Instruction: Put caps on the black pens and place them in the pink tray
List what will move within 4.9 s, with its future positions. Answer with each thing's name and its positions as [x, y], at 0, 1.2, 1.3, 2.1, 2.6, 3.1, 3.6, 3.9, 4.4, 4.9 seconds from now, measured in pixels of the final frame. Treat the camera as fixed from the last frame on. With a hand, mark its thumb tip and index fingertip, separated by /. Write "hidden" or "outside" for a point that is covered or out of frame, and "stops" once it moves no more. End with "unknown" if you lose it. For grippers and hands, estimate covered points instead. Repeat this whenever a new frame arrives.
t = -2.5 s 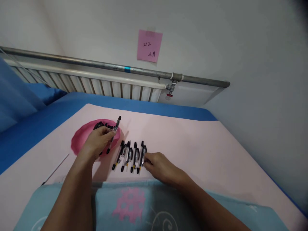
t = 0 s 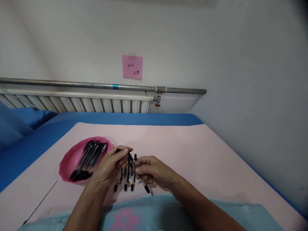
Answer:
black pen with clear barrel: [139, 173] [135, 160] [134, 159] [136, 164] [144, 172] [138, 173] [137, 176] stops
thin black ink refill: hidden hidden hidden [121, 149] [113, 151] [119, 157] [138, 170] [146, 170] [141, 174] [141, 174]
clear pen cap with black clip: [118, 151] [112, 148] [104, 147] [108, 150] [100, 152] [105, 153] [124, 154] [120, 153] [123, 154] [127, 156]
left hand: [129, 149]/[131, 149] [120, 144]/[122, 142] [114, 141]/[115, 141] [116, 143]/[115, 142] [105, 141]/[103, 142] [114, 143]/[113, 144] [134, 151]/[134, 151] [131, 150]/[132, 150] [133, 152]/[134, 152] [135, 152]/[137, 153]
right hand: [137, 171]/[137, 170] [136, 161]/[139, 163] [136, 160]/[139, 162] [137, 163]/[137, 167] [145, 168]/[142, 163] [143, 170]/[140, 168] [140, 168]/[139, 167] [147, 168]/[143, 156] [145, 166]/[140, 163] [142, 158]/[137, 158]

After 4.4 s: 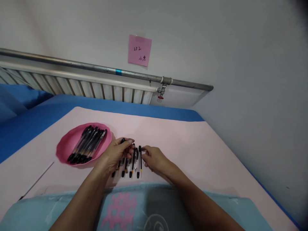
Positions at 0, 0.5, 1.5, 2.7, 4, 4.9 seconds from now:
black pen with clear barrel: hidden hidden hidden hidden [133, 143] [131, 153]
clear pen cap with black clip: [123, 142] [127, 145] [125, 143] [142, 159] hidden hidden
left hand: [134, 141]/[134, 141] [136, 141]/[138, 142] [136, 141]/[135, 142] [81, 132]/[81, 133] [132, 138]/[133, 138] [122, 133]/[125, 132]
right hand: [143, 156]/[139, 152] [142, 148]/[137, 147] [145, 164]/[145, 168] [144, 156]/[145, 158] [135, 153]/[132, 156] [136, 159]/[135, 163]

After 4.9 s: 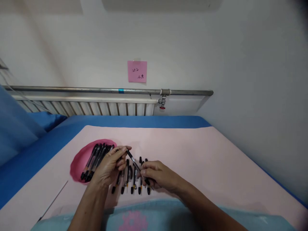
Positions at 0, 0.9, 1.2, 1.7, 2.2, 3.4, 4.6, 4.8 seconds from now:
black pen with clear barrel: [138, 167] [141, 163] [142, 165] [141, 162] [143, 164] [157, 171] [155, 177] [155, 177]
thin black ink refill: hidden hidden hidden hidden hidden [122, 151] [150, 170] [161, 172]
clear pen cap with black clip: hidden [118, 151] [118, 152] [118, 152] [119, 152] [107, 155] [131, 158] [131, 158]
left hand: [127, 148]/[131, 147] [129, 147]/[132, 146] [128, 148]/[132, 146] [130, 147]/[132, 146] [130, 147]/[132, 146] [113, 143]/[111, 146] [141, 154]/[141, 156] [141, 155]/[142, 155]
right hand: [142, 173]/[142, 178] [140, 168]/[142, 167] [142, 164]/[143, 167] [141, 164]/[142, 167] [141, 164]/[143, 166] [154, 165]/[154, 169] [151, 171]/[149, 171] [159, 171]/[156, 165]

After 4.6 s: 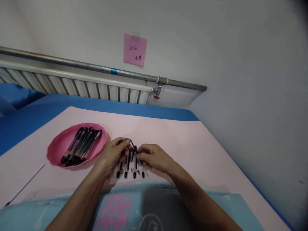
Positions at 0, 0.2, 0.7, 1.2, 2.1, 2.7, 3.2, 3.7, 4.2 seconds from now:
thin black ink refill: [139, 156] [148, 158] [143, 162] stops
clear pen cap with black clip: [120, 144] [119, 143] [125, 152] [126, 154] [129, 156] [145, 154] [146, 159] stops
left hand: [131, 140]/[130, 142] [131, 141]/[131, 141] [134, 144]/[136, 144] [140, 147]/[142, 149] [137, 145]/[139, 147] [136, 141]/[138, 138] unknown
right hand: [140, 157]/[137, 157] [147, 157]/[145, 152] [147, 154]/[144, 152] [143, 156]/[137, 155] [149, 162]/[146, 164] [145, 156]/[144, 153] [148, 158]/[147, 158] [148, 155]/[148, 159] [147, 154]/[148, 157]

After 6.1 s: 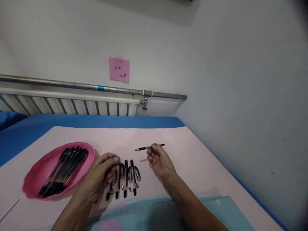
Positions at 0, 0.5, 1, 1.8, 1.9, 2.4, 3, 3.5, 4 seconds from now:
black pen with clear barrel: [150, 148] [135, 158] [129, 172] [133, 174] [132, 170] [135, 169] [137, 163] [146, 161] [142, 177]
thin black ink refill: hidden hidden hidden hidden hidden [122, 158] [101, 154] [122, 172] [123, 174]
clear pen cap with black clip: [122, 171] [114, 171] [105, 172] [110, 171] [111, 171] [111, 170] [86, 161] [107, 171] [107, 169]
left hand: [120, 157]/[117, 159] [117, 152]/[120, 152] [116, 154]/[120, 152] [120, 155]/[124, 153] [120, 155]/[123, 153] [117, 153]/[120, 151] [89, 147]/[89, 149] [117, 154]/[117, 158] [117, 154]/[116, 159]
right hand: [152, 145]/[155, 145] [136, 160]/[136, 155] [131, 176]/[131, 179] [132, 169]/[128, 179] [131, 170]/[132, 175] [135, 170]/[135, 172] [140, 164]/[142, 166] [148, 161]/[147, 165] [144, 171]/[142, 173]

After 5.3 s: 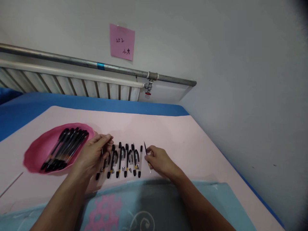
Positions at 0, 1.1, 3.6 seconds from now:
thin black ink refill: [147, 157] hidden [140, 159]
clear pen cap with black clip: [103, 150] hidden [142, 155]
left hand: [113, 135]/[111, 138] [135, 151]/[135, 155] [60, 129]/[54, 127]
right hand: [147, 156]/[145, 155] [136, 156]/[137, 152] [146, 154]/[145, 157]

